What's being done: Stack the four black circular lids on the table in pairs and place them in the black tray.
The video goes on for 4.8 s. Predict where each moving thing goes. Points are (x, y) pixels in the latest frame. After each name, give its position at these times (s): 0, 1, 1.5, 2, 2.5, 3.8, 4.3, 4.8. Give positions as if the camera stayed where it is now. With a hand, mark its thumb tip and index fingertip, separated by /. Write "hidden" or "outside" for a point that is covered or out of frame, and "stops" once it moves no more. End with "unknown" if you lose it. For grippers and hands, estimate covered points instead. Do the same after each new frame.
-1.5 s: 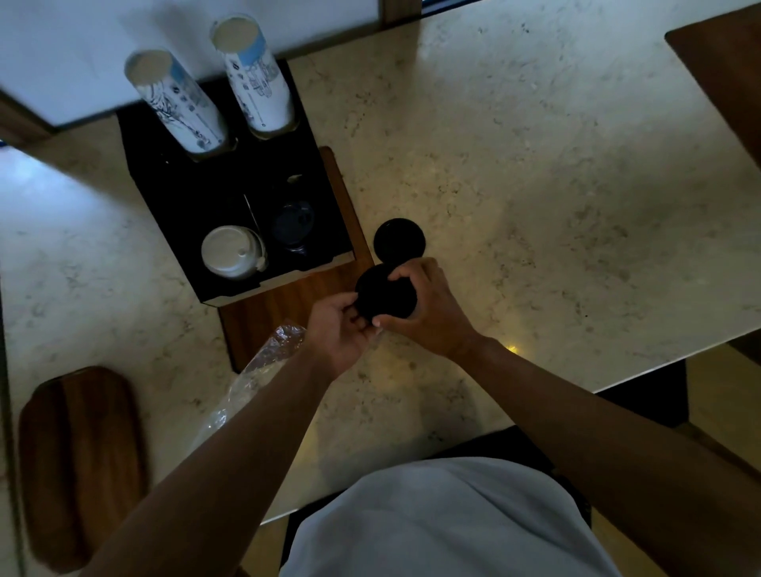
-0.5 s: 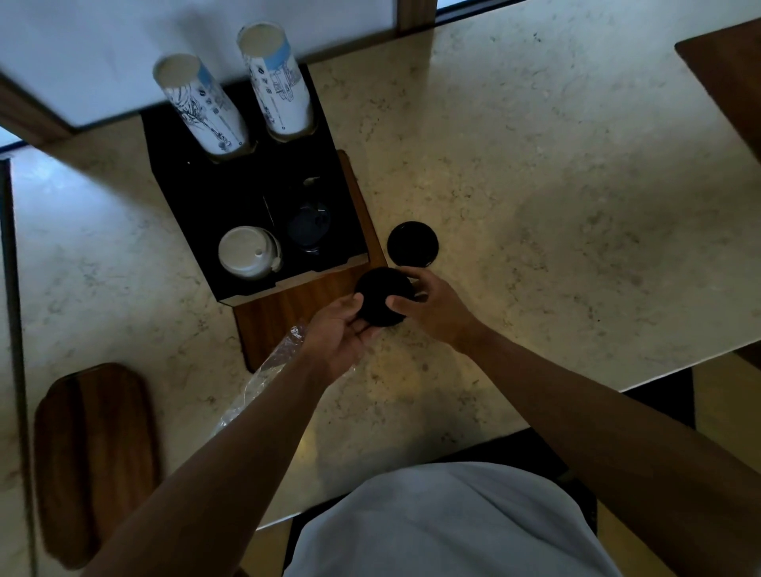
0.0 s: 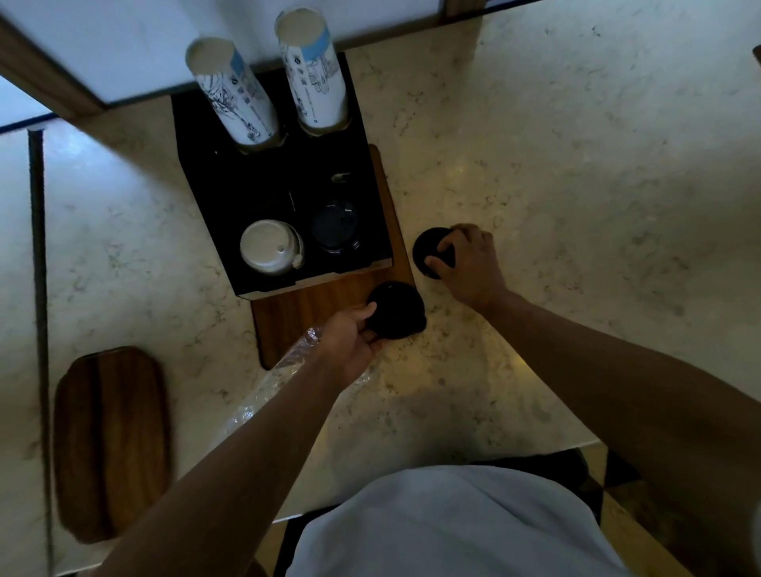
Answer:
black circular lid stack: (395, 310) (389, 320) (393, 333) (391, 343) (390, 335) (374, 314) (337, 246) (329, 217)
black circular lid: (436, 252) (440, 282) (409, 317) (396, 338) (394, 329) (372, 309) (335, 239) (329, 210)
left hand: (376, 308)/(384, 304) (371, 315)/(377, 312) (377, 323)/(385, 319) (375, 326)/(386, 325) (364, 325)/(382, 318) (341, 296)/(350, 289) (307, 256)/(307, 254) (297, 221)/(300, 221)
right hand: (428, 263)/(443, 249) (445, 307)/(453, 287) (417, 336)/(418, 316) (403, 354)/(402, 336) (392, 345)/(399, 327) (370, 273)/(360, 271) (354, 235)/(363, 217) (347, 205)/(352, 181)

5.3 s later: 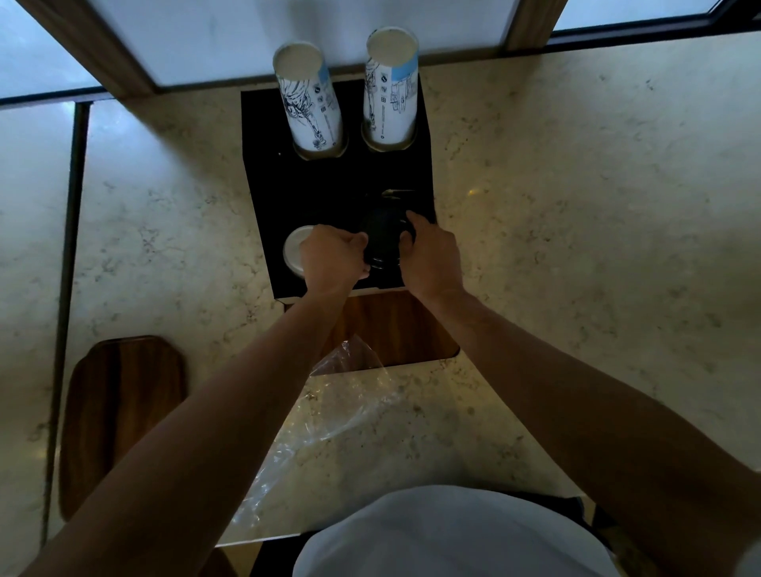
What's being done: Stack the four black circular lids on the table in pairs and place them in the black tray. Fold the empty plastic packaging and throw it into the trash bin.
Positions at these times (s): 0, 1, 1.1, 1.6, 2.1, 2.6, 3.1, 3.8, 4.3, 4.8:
clear plastic packaging: (326, 410) (326, 410) (326, 410) (326, 410) (326, 410) (292, 470) (287, 487) (344, 481) (381, 484) (370, 472)
left hand: (362, 235)/(364, 249) (361, 234)/(357, 250) (359, 235)/(356, 252) (339, 247)/(345, 255) (296, 348)/(295, 355) (283, 425)/(271, 404) (278, 427)/(284, 424) (333, 458)/(316, 427) (349, 457)/(360, 450) (345, 471)/(353, 441)
right hand: (409, 228)/(413, 207) (410, 230)/(410, 214) (411, 230)/(407, 224) (419, 239)/(413, 242) (390, 334)/(390, 332) (350, 416)/(365, 435) (313, 444)/(334, 426) (390, 434)/(387, 422) (421, 428)/(407, 424) (413, 452)/(398, 433)

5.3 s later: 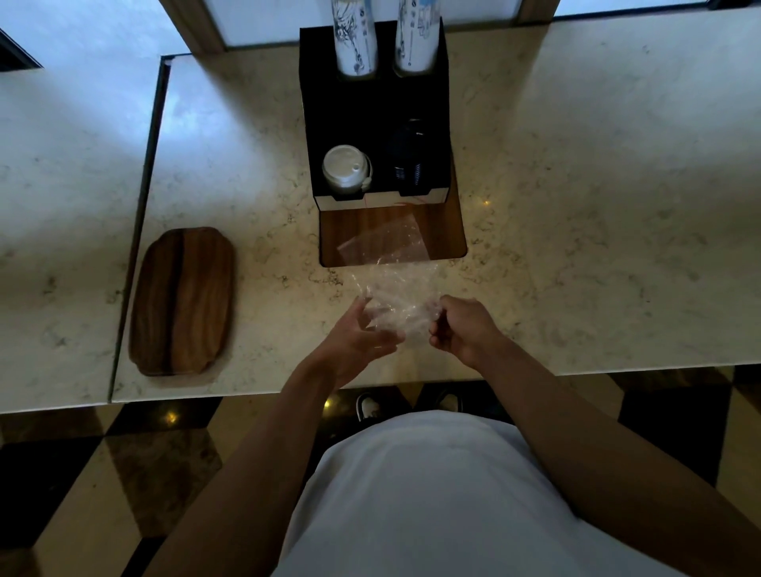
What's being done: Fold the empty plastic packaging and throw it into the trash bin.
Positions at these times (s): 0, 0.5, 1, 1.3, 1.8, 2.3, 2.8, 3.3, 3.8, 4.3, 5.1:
clear plastic packaging: (396, 289) (397, 303) (399, 303) (404, 311) (411, 307) (413, 314) (410, 322) (410, 326) (405, 301) (411, 310) (411, 310)
left hand: (403, 331)/(389, 293) (398, 314)/(395, 308) (389, 309)/(390, 309) (385, 317)/(389, 299) (384, 318)/(392, 294) (371, 303)/(391, 305) (394, 331)/(393, 305) (403, 335)/(407, 293) (403, 309)/(405, 299) (398, 325)/(406, 286) (392, 332)/(392, 282)
right hand: (435, 312)/(427, 312) (413, 293)/(407, 307) (418, 301)/(412, 296) (425, 306)/(414, 290) (433, 303)/(421, 281) (452, 280)/(447, 302) (433, 324)/(425, 301) (435, 326)/(412, 299) (415, 299)/(408, 288) (419, 319)/(412, 288) (414, 325)/(414, 285)

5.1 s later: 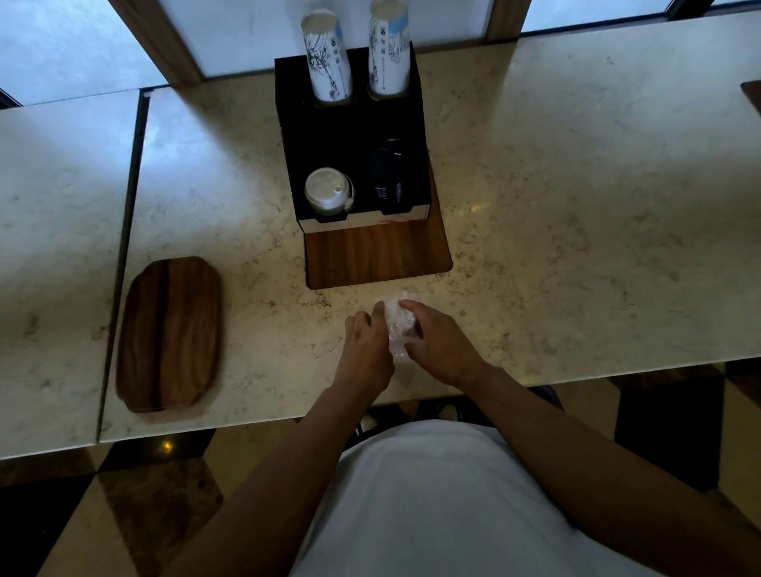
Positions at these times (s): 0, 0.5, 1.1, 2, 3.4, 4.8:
clear plastic packaging: (401, 327) (402, 336) (397, 332) (431, 356) (625, 470) hidden
left hand: (382, 351)/(379, 302) (383, 348)/(379, 331) (381, 336)/(383, 342) (411, 356)/(411, 354) (603, 455)/(610, 453) (513, 412)/(508, 403)
right hand: (404, 344)/(401, 303) (409, 343)/(406, 327) (405, 336)/(410, 329) (448, 366)/(453, 364) (637, 496)/(641, 492) (525, 441)/(522, 443)

